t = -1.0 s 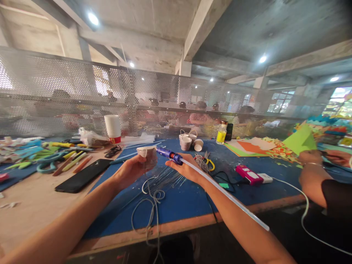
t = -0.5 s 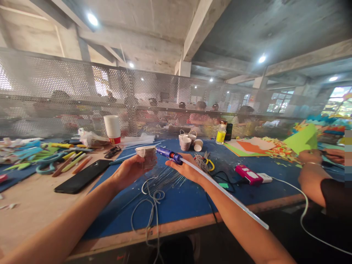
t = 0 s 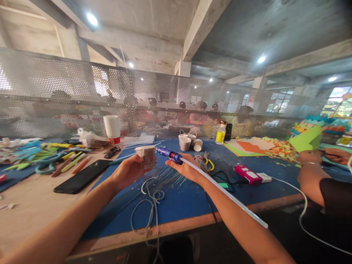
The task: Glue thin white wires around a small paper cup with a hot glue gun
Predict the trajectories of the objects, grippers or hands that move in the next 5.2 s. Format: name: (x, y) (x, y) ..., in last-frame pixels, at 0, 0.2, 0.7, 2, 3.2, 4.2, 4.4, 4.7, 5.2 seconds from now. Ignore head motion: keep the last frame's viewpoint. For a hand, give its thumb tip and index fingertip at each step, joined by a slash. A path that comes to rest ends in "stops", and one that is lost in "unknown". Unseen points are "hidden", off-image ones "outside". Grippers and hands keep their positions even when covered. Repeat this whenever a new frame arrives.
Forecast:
blue hot glue gun: (171, 155) (171, 155) (171, 156) (173, 167) (169, 170) stops
left hand: (145, 160)/(153, 152) (144, 159)/(153, 152) (144, 159)/(153, 152) (146, 159)/(150, 152) (154, 160)/(158, 157) stops
right hand: (166, 163)/(176, 166) (167, 163)/(176, 166) (166, 163)/(175, 166) (178, 174)/(177, 166) (157, 161)/(160, 160) (161, 152)/(163, 154) stops

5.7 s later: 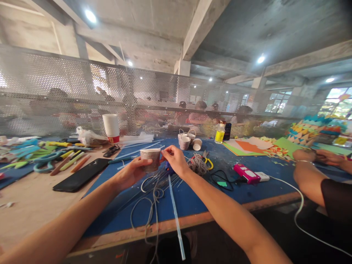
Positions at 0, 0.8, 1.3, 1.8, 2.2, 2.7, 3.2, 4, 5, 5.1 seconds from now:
right hand: (161, 151)/(164, 154) (161, 150)/(164, 154) (160, 151)/(163, 154) (160, 152)/(163, 155) (161, 152)/(164, 155) (161, 152)/(163, 155) (161, 152)/(162, 154) (156, 160)/(149, 157) (165, 155)/(163, 154) (169, 158)/(170, 158)

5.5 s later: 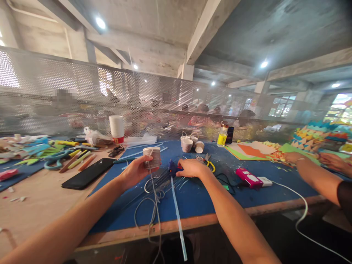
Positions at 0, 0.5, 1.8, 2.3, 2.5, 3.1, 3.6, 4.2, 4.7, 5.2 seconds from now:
blue hot glue gun: (174, 169) (174, 165) (176, 157) stops
right hand: (177, 174)/(179, 168) (180, 171)/(179, 164) (171, 165)/(174, 165) stops

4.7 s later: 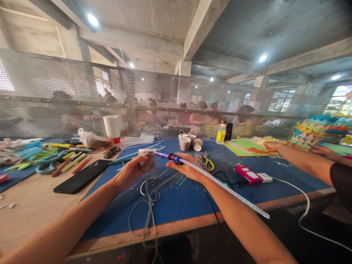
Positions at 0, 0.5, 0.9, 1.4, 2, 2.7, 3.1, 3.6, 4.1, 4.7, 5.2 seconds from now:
blue hot glue gun: (171, 157) (171, 157) (171, 156) (172, 156) (173, 155) (173, 155) (173, 156) (175, 153) (174, 167) (172, 168) (169, 170)
right hand: (168, 165)/(174, 167) (168, 165)/(174, 167) (168, 165)/(174, 167) (169, 165)/(173, 166) (170, 164)/(176, 165) (170, 163)/(175, 165) (169, 164)/(173, 165) (174, 160)/(178, 155) (181, 173)/(178, 166) (146, 166)/(153, 163) (158, 156)/(160, 156)

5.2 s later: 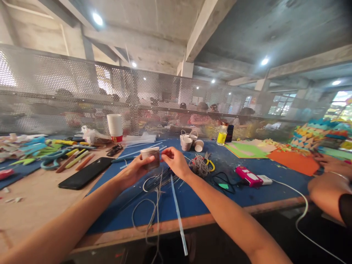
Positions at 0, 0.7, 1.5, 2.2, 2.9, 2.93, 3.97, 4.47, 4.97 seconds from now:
right hand: (161, 156)/(163, 155) (164, 151)/(166, 153) (164, 151)/(166, 154) (164, 151)/(166, 154) (163, 152)/(166, 156) (163, 153)/(166, 156) (161, 152)/(162, 153) (155, 160)/(164, 152) (160, 158)/(162, 156)

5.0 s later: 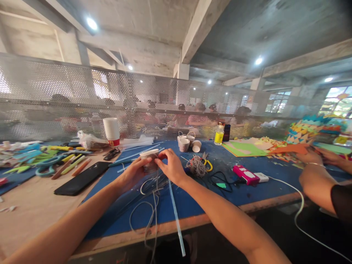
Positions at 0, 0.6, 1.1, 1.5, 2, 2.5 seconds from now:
right hand: (156, 160)/(159, 158) (158, 156)/(159, 159) (160, 157)/(160, 160) (160, 156)/(160, 159) (156, 164)/(149, 160) (165, 160)/(163, 159)

